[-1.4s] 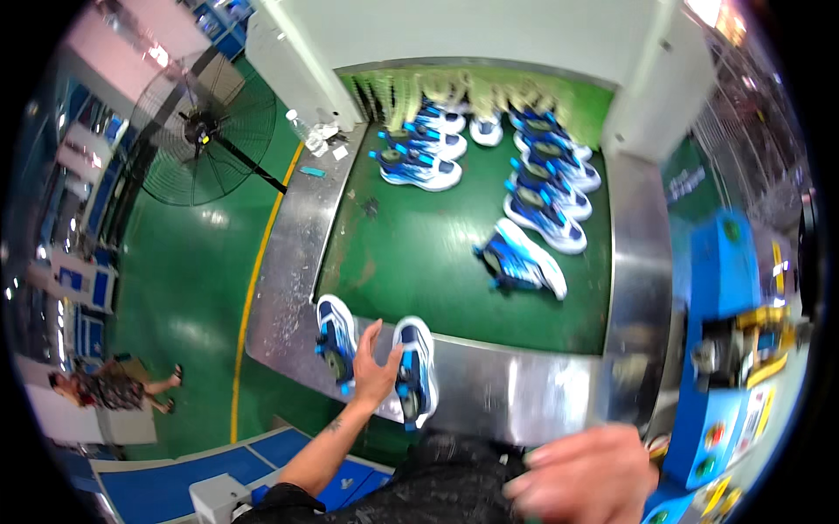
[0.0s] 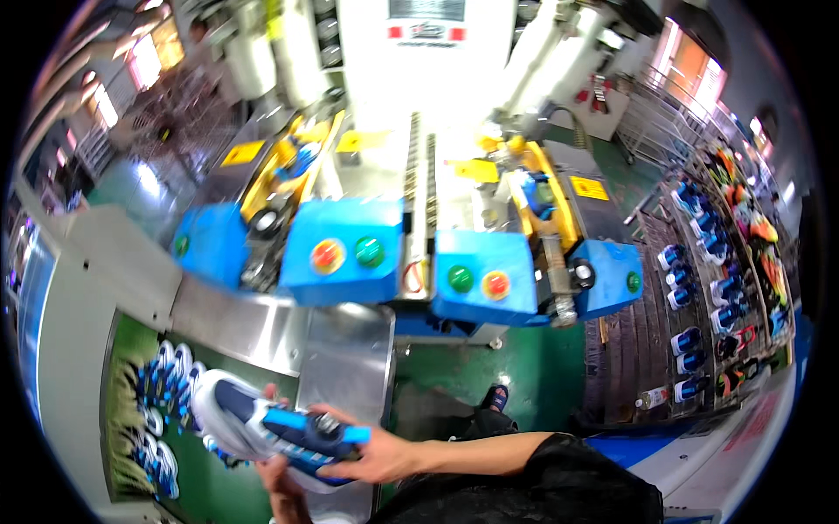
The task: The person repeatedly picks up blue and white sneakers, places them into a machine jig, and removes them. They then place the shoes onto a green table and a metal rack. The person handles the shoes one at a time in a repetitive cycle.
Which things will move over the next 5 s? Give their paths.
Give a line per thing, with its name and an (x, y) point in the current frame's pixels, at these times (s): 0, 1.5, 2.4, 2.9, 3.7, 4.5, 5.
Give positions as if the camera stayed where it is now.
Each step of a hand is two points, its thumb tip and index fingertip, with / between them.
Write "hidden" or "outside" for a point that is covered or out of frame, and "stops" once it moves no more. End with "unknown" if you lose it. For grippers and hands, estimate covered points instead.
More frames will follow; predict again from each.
blue and white sneaker: outside outside outside outside (246, 477) outside outside
blue and white sneaker: (539, 196) (415, 421) (406, 381) (308, 473) (281, 483) hidden hidden
blue and white sneaker: (273, 426) (518, 193) (549, 189) hidden hidden hidden hidden
left hand: (287, 448)/(269, 399) (403, 447)/(392, 449) (379, 391)/(385, 393) (338, 477)/(301, 481) (248, 499)/(236, 468) unknown
right hand: (328, 474)/(312, 417) (514, 201)/(529, 189) (406, 293)/(407, 263) (399, 445)/(393, 436) (288, 523)/(301, 482) unknown

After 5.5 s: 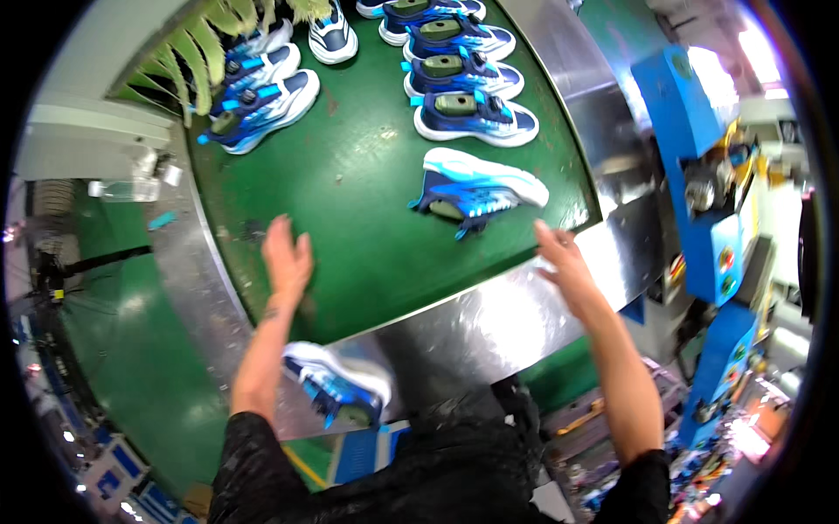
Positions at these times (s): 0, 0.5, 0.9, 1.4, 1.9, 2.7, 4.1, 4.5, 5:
blue and white sneaker: hidden hidden (707, 173) (707, 173) (710, 185) (602, 174) (419, 329) stops
blue and white sneaker: (477, 190) (484, 166) (571, 313) (699, 326) (722, 291) (716, 188) hidden hidden hidden
blue and white sneaker: (262, 111) (262, 111) (262, 111) (262, 111) (262, 111) (262, 111) (262, 111) (299, 110) (575, 318)
left hand: (312, 237)/(299, 217) (306, 216)/(289, 195) (573, 354)/(556, 252) (721, 245)/(720, 203) (730, 184)/(723, 171) (596, 171)/(577, 167) (335, 232)/(300, 228) (310, 211)/(287, 204) (501, 262)/(506, 257)
right hand: (547, 231)/(551, 234) (499, 163)/(487, 167) (603, 408)/(631, 320) (693, 356)/(692, 333) (728, 313)/(721, 302) (719, 176)/(723, 188) (529, 242)/(526, 199) (307, 128)/(305, 96) (590, 372)/(607, 344)

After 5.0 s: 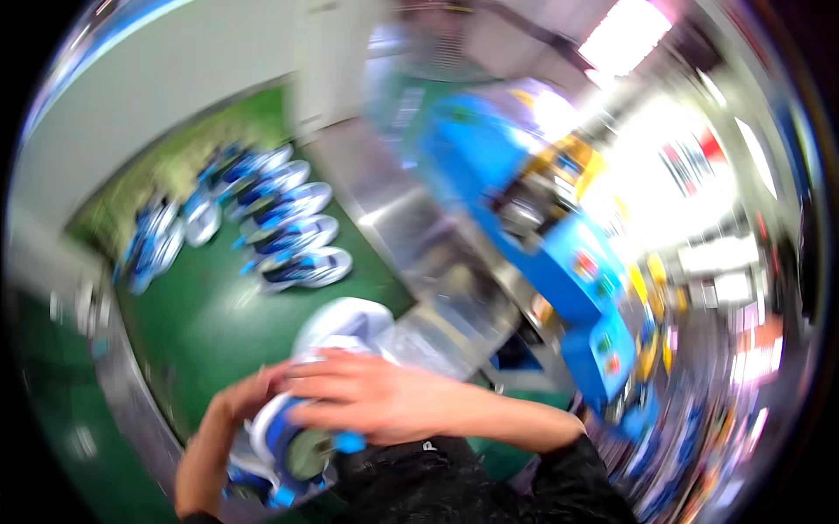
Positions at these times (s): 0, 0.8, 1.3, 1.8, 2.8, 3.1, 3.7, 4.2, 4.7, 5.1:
blue and white sneaker: (281, 434) (281, 434) (281, 434) (281, 434) (281, 434) (281, 434) (276, 433) (481, 463) outside hidden
blue and white sneaker: hidden (672, 340) (663, 329) (594, 395) (533, 392) (465, 428) (381, 400) outside outside hidden
blue and white sneaker: (321, 386) (644, 424) (631, 435) (645, 317) (662, 323) hidden hidden hidden hidden hidden
left hand: (258, 362)/(291, 357) (655, 365)/(644, 337) (661, 329)/(656, 312) (569, 428)/(547, 405) (496, 397)/(487, 392) (453, 434)/(415, 420) (294, 453)/(279, 451) (442, 497)/(452, 459) outside outside
right hand: (358, 428)/(310, 398) (647, 449)/(644, 442) (637, 455)/(633, 449) (644, 322)/(657, 321) (574, 353)/(583, 333) (513, 430)/(508, 428) (382, 427)/(397, 399) outside/(544, 517) unknown

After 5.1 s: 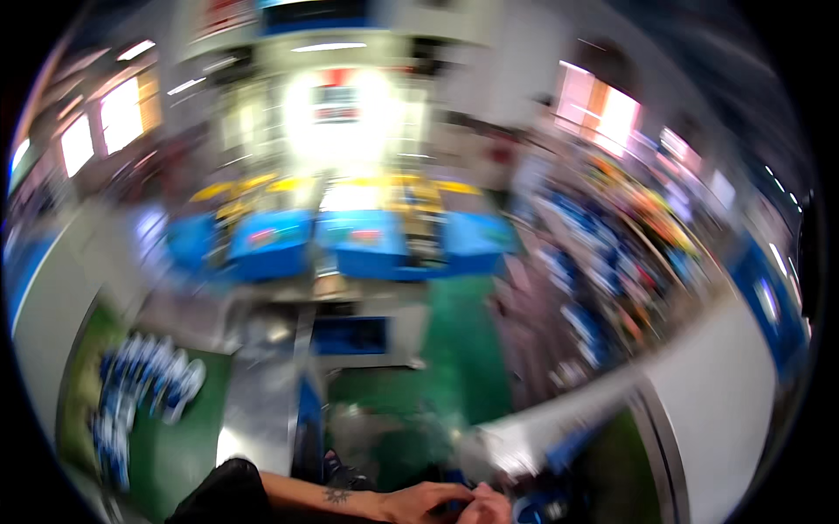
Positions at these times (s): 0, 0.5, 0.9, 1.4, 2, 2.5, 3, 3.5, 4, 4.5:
blue and white sneaker: hidden hidden hidden (233, 205) (262, 206) (228, 222) (208, 359) (234, 341) (252, 429) (281, 506)
blue and white sneaker: (193, 382) (193, 382) (196, 405) (163, 367) (266, 247) (257, 222) (268, 225) (262, 199) stops
left hand: (465, 512)/(482, 501) (173, 469)/(161, 465) (183, 490)/(172, 486) (172, 382)/(179, 367) (260, 224)/(244, 219) (214, 239)/(212, 247) (190, 360)/(199, 368) (214, 335)/(216, 335) (233, 413)/(235, 415) (198, 471)/(185, 481)
right hand: (492, 512)/(490, 506) (202, 392)/(185, 364) (202, 408)/(197, 390) (211, 379)/(211, 351) (284, 279)/(286, 267) (276, 229)/(279, 235) (269, 221)/(282, 212) (299, 269)/(298, 242) (301, 350)/(296, 349) (248, 382)/(243, 376)

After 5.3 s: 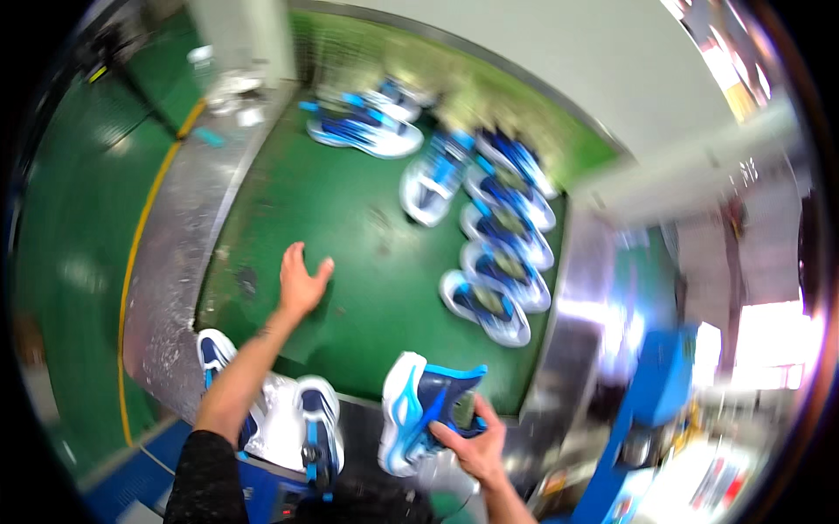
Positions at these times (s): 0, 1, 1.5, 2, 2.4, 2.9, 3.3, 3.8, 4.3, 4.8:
blue and white sneaker: (319, 427) (319, 427) (319, 427) (319, 427) (319, 427) (319, 427) (319, 427) (299, 379) (461, 392) outside
blue and white sneaker: hidden outside outside outside outside (520, 518) outside (439, 476) outside hidden
blue and white sneaker: (426, 413) outside outside outside outside outside hidden hidden hidden hidden
left hand: (323, 263)/(310, 248) outside outside outside outside (527, 517)/(518, 504) outside/(449, 523) (353, 474)/(316, 437) outside/(513, 504) unknown
right hand: (420, 418)/(440, 380) outside outside outside outside (587, 523)/(602, 518) outside (409, 511)/(455, 490) outside unknown

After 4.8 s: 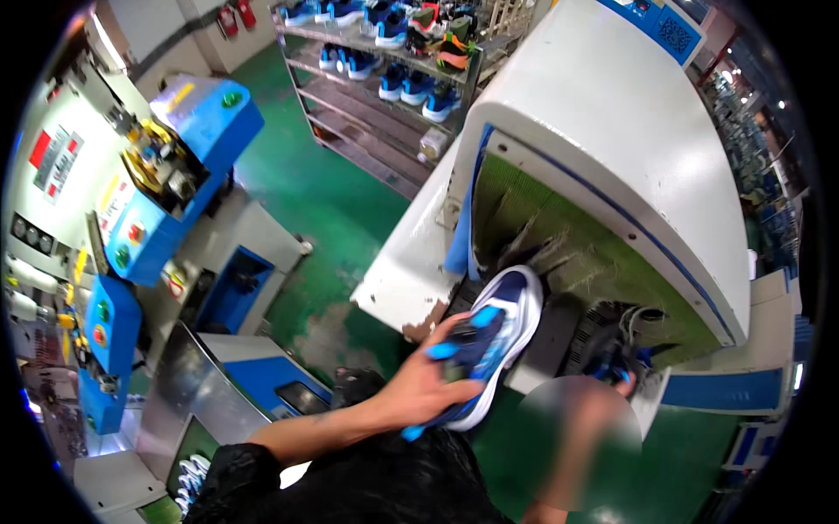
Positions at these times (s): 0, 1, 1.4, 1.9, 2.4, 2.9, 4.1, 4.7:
blue and white sneaker: (82, 342) (82, 342) (82, 342) (82, 342) (82, 342) (65, 340) (107, 458) outside
blue and white sneaker: (209, 482) (209, 482) (227, 521) outside (128, 372) (87, 362) (61, 358) (61, 358)
left hand: (482, 389)/(476, 317) outside outside unknown
right hand: (593, 374)/(626, 364) (189, 498)/(170, 500) outside/(201, 522) outside/(139, 510) (118, 374)/(125, 369) (76, 367)/(86, 349) (113, 361)/(90, 347) (155, 427)/(156, 423)

